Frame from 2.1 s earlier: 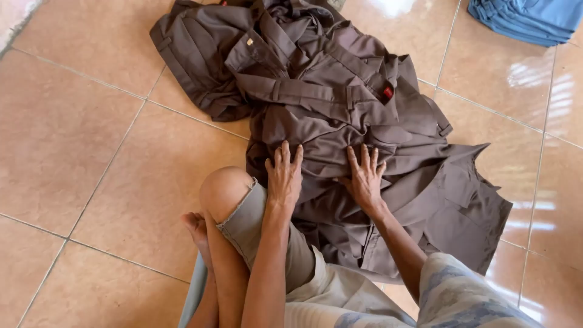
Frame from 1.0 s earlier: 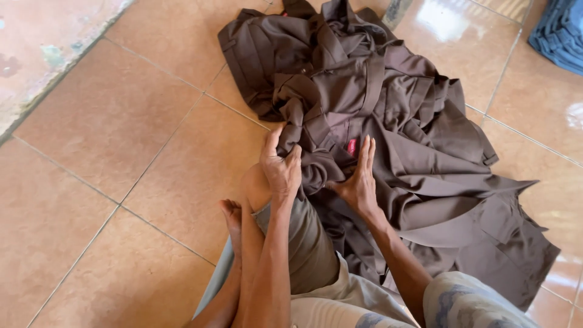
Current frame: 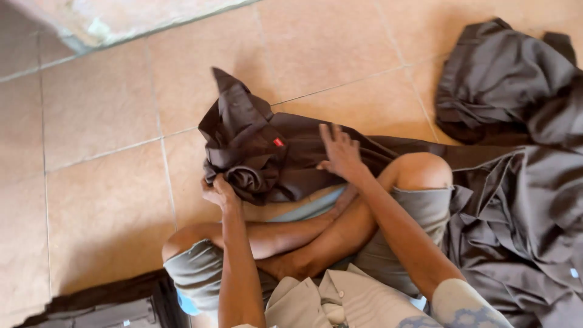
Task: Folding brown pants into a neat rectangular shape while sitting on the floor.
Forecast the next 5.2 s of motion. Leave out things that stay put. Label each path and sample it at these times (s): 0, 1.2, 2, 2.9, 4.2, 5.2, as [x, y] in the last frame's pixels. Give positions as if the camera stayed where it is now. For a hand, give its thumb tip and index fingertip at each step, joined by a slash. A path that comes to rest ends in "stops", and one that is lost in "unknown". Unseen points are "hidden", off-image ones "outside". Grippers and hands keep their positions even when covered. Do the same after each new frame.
brown pants: [269, 153] [272, 149] [235, 149] [216, 168] [240, 155] [228, 162]
left hand: [219, 175]/[210, 170] [250, 185]/[250, 162] [217, 175]/[216, 169] [223, 142]/[223, 149] [268, 181]/[252, 167] [153, 154]/[159, 157]
right hand: [321, 168]/[325, 126] [269, 228]/[271, 220] [265, 158]/[278, 165] [280, 197]/[277, 157] [302, 139]/[304, 131] [295, 178]/[301, 153]

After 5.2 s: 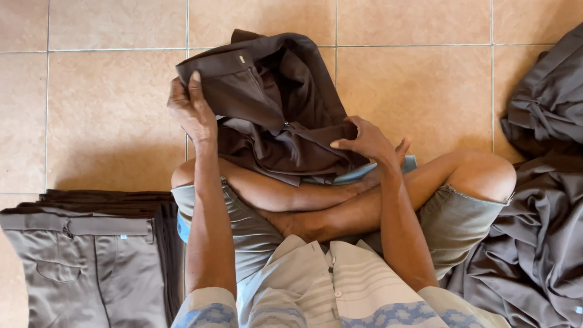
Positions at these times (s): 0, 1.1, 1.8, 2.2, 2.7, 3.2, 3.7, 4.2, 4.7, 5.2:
brown pants: [271, 108] [277, 102] [266, 106] [264, 105] [233, 96] [244, 98] [286, 91] [297, 96] [309, 76] [309, 83]
left hand: [195, 75]/[200, 80] [268, 81]/[261, 71] [317, 106]/[317, 98] [346, 128]/[338, 104] [174, 101]/[172, 108] [149, 108]/[149, 113] [146, 121]/[146, 125] [148, 118]/[150, 120] [150, 121]/[158, 111] [147, 111]/[153, 109]
right hand: [335, 145]/[346, 121] [358, 123]/[360, 127] [357, 130]/[352, 114] [345, 122]/[344, 108] [268, 173]/[282, 135] [393, 117]/[397, 105] [376, 120]/[375, 97] [352, 121]/[352, 94] [390, 75]/[393, 46] [349, 125]/[355, 119]

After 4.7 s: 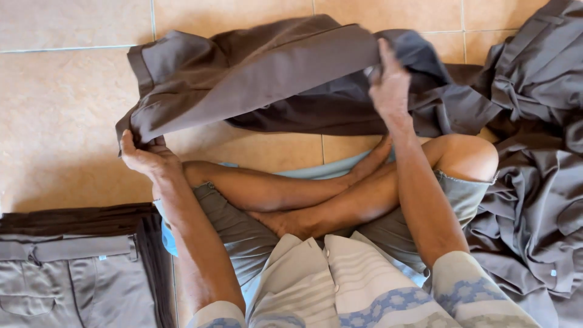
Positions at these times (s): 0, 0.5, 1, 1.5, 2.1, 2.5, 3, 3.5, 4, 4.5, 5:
brown pants: [296, 77] [295, 83] [291, 84] [297, 87] [295, 95] [298, 92] [298, 98] [298, 89] [298, 91] [297, 89] [318, 84]
left hand: [123, 135]/[131, 123] [118, 125]/[125, 122] [124, 127]/[129, 128] [117, 126]/[129, 126] [115, 128]/[129, 130] [118, 127]/[128, 132] [122, 140]/[130, 126] [120, 141]/[129, 130] [121, 142]/[129, 130] [139, 132]/[131, 145] [322, 110]/[329, 91]
right hand: [379, 72]/[382, 42] [337, 123]/[343, 116] [387, 113]/[387, 98] [339, 128]/[337, 122] [339, 125]/[338, 120] [361, 125]/[363, 116] [342, 140]/[337, 136] [345, 102]/[343, 100] [338, 118]/[333, 116] [357, 95]/[350, 90] [349, 96]/[337, 94]

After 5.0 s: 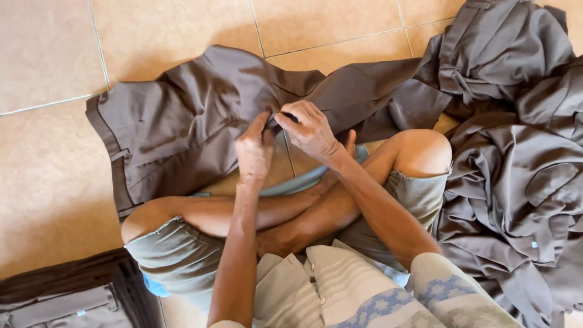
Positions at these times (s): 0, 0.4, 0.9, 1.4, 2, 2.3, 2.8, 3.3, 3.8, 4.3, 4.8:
brown pants: [255, 109] [229, 126] [198, 116] [208, 109] [187, 120] [189, 120] [199, 126] [195, 124] [199, 128] [180, 133] [208, 118]
left hand: [267, 131]/[269, 113] [129, 146]/[127, 126] [84, 138]/[74, 118] [132, 176]/[132, 174] [176, 164]/[168, 142] [177, 153]/[163, 140] [158, 145]/[156, 149] [155, 151]/[132, 146] [227, 163]/[221, 135] [237, 162]/[234, 139] [240, 158]/[235, 143]
right hand: [285, 116]/[274, 116] [305, 111]/[302, 105] [342, 66]/[338, 47] [316, 133]/[307, 122] [323, 97]/[332, 97] [316, 105]/[319, 99] [338, 99]/[343, 100] [337, 96]/[346, 96] [339, 88]/[344, 85] [295, 108]/[307, 102] [329, 98]/[348, 87]

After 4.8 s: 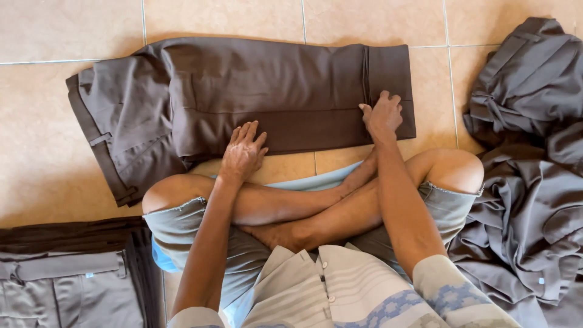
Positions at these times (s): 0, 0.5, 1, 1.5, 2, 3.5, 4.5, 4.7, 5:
brown pants: [241, 105] [228, 105] [222, 102] [253, 103] [245, 107] [229, 106] [232, 105] [239, 108] [251, 103]
left hand: [266, 150]/[264, 134] [263, 152]/[268, 134] [264, 151]/[263, 138] [266, 150]/[263, 136] [285, 127]/[267, 120] [334, 168]/[340, 144] [334, 155]/[332, 131] [319, 147]/[313, 125] [268, 138]/[254, 126]
right hand: [363, 107]/[383, 99] [321, 95]/[323, 88] [358, 97]/[364, 97] [304, 124]/[323, 108] [304, 122]/[302, 115] [368, 58]/[364, 56] [354, 74]/[375, 84] [358, 109]/[364, 105] [380, 97]/[390, 97]

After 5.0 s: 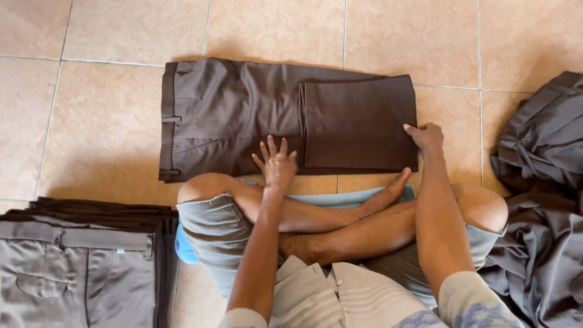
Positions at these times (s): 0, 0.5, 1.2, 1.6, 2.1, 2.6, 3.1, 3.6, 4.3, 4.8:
brown pants: [284, 120] [282, 122] [285, 122] [249, 113] [231, 116] [290, 120] [291, 121] stops
left hand: [295, 154]/[284, 141] [301, 147]/[294, 145] [306, 152]/[302, 135] [288, 148]/[291, 145] [284, 156]/[284, 167] [271, 140]/[256, 139] [241, 136]/[232, 137] [315, 164]/[287, 137] [339, 183]/[306, 149] [340, 181]/[307, 148]
right hand: [408, 129]/[419, 130] [406, 132]/[414, 135] [409, 131]/[416, 127] [302, 70]/[315, 62] [296, 137]/[306, 134] [351, 145]/[362, 145] [343, 144]/[355, 143] [362, 137]/[364, 142] [374, 92]/[371, 90] [371, 82]/[377, 95]

